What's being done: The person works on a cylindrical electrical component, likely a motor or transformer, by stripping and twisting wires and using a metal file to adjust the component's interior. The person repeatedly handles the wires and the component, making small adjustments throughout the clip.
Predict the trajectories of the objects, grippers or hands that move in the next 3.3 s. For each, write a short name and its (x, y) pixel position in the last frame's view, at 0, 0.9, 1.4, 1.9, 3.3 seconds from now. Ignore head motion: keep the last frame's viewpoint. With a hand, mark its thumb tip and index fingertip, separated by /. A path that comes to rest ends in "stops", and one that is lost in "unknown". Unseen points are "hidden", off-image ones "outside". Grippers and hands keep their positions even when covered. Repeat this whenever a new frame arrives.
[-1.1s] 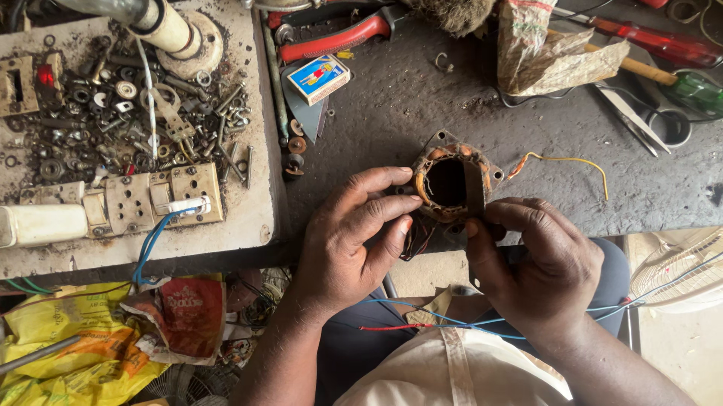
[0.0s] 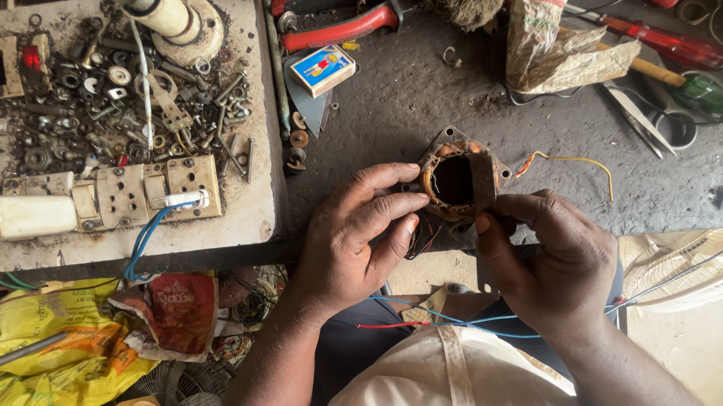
flat metal file: (485, 214) (658, 223) (592, 232) (504, 206) (503, 211)
right hand: (485, 219)/(498, 208) (664, 227)/(668, 220) (599, 226)/(618, 211) (505, 223)/(524, 216) (505, 212)/(519, 202)

